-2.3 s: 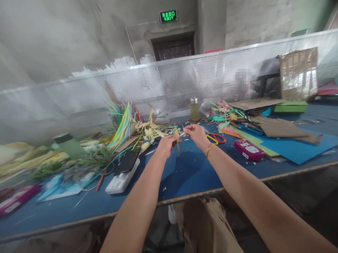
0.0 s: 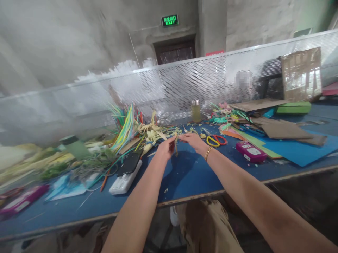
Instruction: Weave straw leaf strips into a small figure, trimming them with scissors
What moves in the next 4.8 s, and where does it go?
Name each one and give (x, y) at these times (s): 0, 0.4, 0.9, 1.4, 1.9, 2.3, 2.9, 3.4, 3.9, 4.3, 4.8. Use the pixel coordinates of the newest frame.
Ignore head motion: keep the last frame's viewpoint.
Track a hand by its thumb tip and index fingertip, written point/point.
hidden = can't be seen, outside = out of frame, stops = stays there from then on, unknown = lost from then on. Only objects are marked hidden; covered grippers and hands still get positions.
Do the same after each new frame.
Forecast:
woven straw cross figure: (176, 142) (178, 140) (178, 137) stops
left hand: (177, 136)/(175, 138) (178, 136)/(177, 139) (180, 139)/(178, 136) (179, 139)/(178, 134) (178, 139)/(178, 134) (178, 138)/(178, 135) (180, 138)/(178, 133) (176, 135)/(175, 132) (182, 140)/(178, 132) (178, 140)/(178, 136) (177, 139)/(177, 136)

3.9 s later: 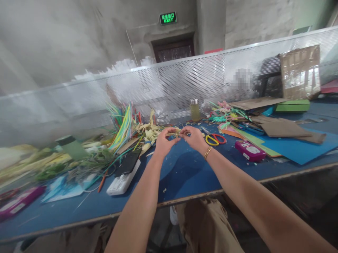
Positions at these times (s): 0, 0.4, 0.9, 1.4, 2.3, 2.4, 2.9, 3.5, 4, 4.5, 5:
left hand: (180, 139)/(177, 131) (177, 139)/(177, 135) (176, 139)/(176, 135) (177, 137)/(176, 128) (175, 137)/(173, 138) (175, 138)/(173, 138) (175, 138)/(172, 139) (174, 135)/(171, 133) (179, 138)/(175, 131) (178, 136)/(177, 131) (178, 137)/(179, 132)
right hand: (181, 135)/(180, 135) (180, 138)/(178, 138) (181, 136)/(179, 137) (180, 137)/(179, 134) (181, 138)/(182, 138) (181, 139)/(182, 138) (181, 139)/(182, 138) (182, 134)/(183, 133) (183, 132)/(184, 133) (181, 135)/(182, 135) (178, 137)/(182, 143)

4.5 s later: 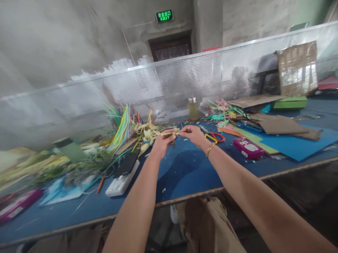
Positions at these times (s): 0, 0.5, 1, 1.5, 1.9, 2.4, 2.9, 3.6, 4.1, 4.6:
woven straw cross figure: (174, 135) (173, 134) (172, 134) (175, 137) (178, 136) (179, 141) (178, 138) (177, 139) (181, 141) (177, 134)
left hand: (176, 136)/(175, 131) (176, 137)/(177, 132) (173, 136)/(174, 132) (178, 139)/(174, 135) (178, 136)/(178, 136) (182, 138)/(179, 140) (179, 136)/(179, 137) (175, 132)/(179, 135) (182, 139)/(180, 139) (180, 137)/(177, 134)
right hand: (179, 134)/(180, 134) (176, 137)/(180, 142) (177, 139)/(180, 143) (184, 126)/(185, 132) (180, 131)/(181, 132) (178, 134)/(179, 136) (181, 130)/(183, 134) (178, 129)/(180, 135) (185, 127)/(185, 135) (186, 124)/(185, 129)

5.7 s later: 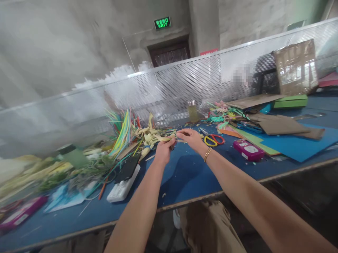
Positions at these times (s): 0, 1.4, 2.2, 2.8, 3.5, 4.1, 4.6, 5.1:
left hand: (177, 139)/(175, 140) (178, 136)/(177, 145) (179, 138)/(170, 135) (181, 141)/(174, 138) (178, 137)/(178, 136) (181, 138)/(181, 142) (182, 137)/(183, 140) (177, 136)/(180, 141)
right hand: (177, 136)/(178, 136) (178, 136)/(178, 140) (183, 127)/(178, 131) (178, 134)/(179, 135) (181, 132)/(180, 133) (180, 132)/(181, 138) (179, 135)/(182, 137) (176, 137)/(178, 140)

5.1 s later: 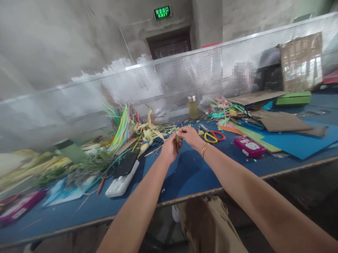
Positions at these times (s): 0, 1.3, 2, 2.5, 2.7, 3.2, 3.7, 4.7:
woven straw cross figure: (177, 140) (180, 141) (172, 138) (173, 142) (170, 141) (172, 142) (174, 143) (174, 140)
left hand: (177, 132)/(180, 137) (181, 135)/(181, 137) (172, 134)/(171, 135) (173, 134)/(172, 135) (171, 134)/(169, 135) (169, 133)/(169, 134) (174, 136)/(171, 138) (179, 137)/(177, 141)
right hand: (175, 133)/(178, 136) (179, 132)/(180, 134) (176, 135)/(175, 134) (170, 138)/(173, 144) (171, 139)/(175, 146) (171, 134)/(171, 142) (176, 131)/(176, 135) (178, 133)/(179, 136)

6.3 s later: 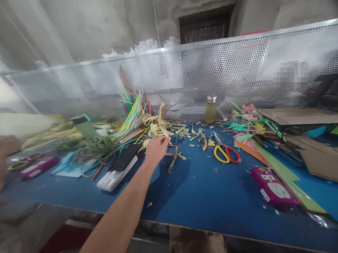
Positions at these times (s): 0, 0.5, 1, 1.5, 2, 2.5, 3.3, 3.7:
greenish straw leaf piece: (204, 141) (204, 141) (203, 133) (196, 131) (187, 141) (205, 138) hidden hidden
pale yellow husk strip: (157, 129) (157, 129) (157, 129) (157, 129) (157, 129) (157, 129) (151, 121) (148, 117)
left hand: (169, 138)/(168, 142) (191, 144)/(188, 142) (201, 139)/(200, 140) (192, 137)/(190, 139) (183, 134)/(185, 138) (189, 138)/(189, 138) unknown

